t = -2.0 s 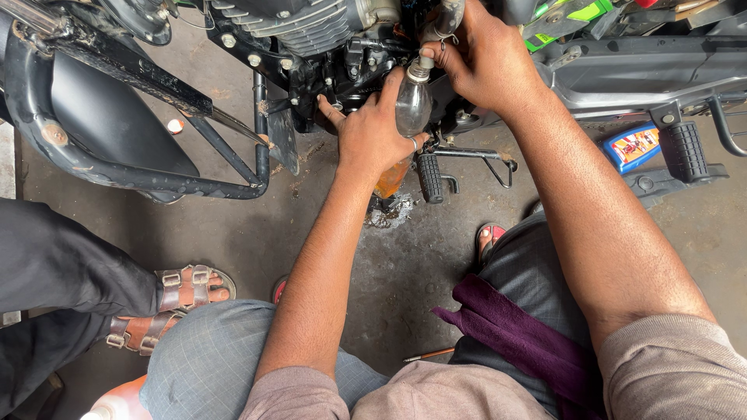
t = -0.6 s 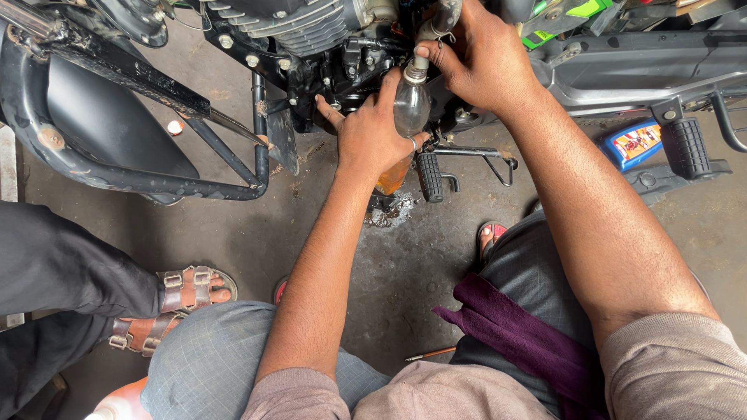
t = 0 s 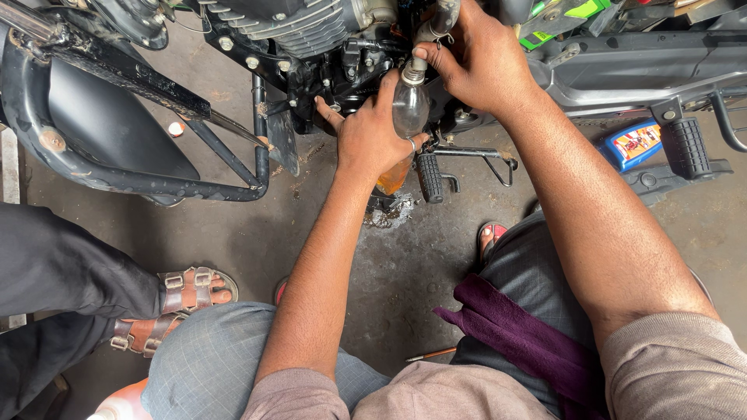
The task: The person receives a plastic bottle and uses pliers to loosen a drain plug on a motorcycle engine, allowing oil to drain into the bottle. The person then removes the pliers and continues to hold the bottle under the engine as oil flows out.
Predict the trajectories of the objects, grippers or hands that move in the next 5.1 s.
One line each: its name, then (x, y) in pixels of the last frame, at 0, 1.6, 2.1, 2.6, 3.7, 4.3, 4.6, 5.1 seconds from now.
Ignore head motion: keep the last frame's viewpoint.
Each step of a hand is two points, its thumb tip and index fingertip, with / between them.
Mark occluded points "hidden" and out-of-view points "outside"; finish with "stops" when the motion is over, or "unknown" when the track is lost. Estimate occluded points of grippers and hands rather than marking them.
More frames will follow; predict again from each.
clear plastic bottle with amber liquid: (403, 129) hidden hidden (319, 136) (369, 131) (377, 128) (382, 127) (384, 128)
pliers with teal grip: hidden (548, 375) (548, 375) (536, 369) hidden (662, 271) (574, 119) (438, 78)
right hand: (421, 53)/(437, 11) (495, 305)/(503, 298) (727, 297)/(730, 290) (532, 367)/(542, 371) (552, 330)/(552, 323) (629, 272)/(614, 248) (571, 171)/(562, 129) (440, 137)/(452, 96)

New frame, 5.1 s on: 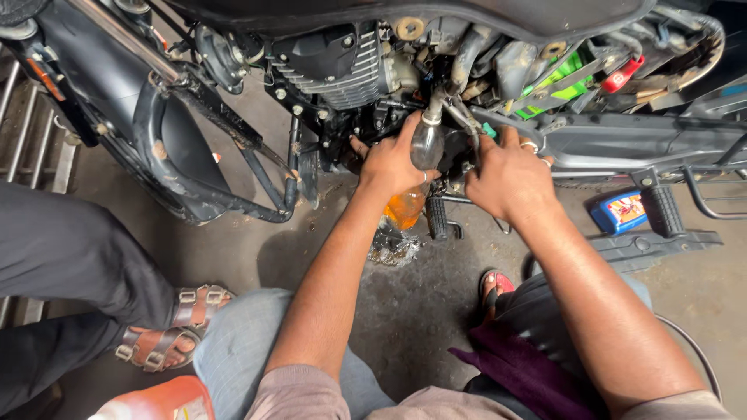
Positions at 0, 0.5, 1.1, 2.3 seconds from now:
pliers with teal grip: (472, 126) (462, 129) (463, 138) (460, 136)
left hand: (438, 178)/(419, 109) (430, 186)/(416, 116) (425, 194)/(413, 127) (425, 191)/(409, 124)
right hand: (472, 175)/(483, 142) (471, 176)/(479, 153) (472, 184)/(469, 163) (475, 181)/(477, 157)

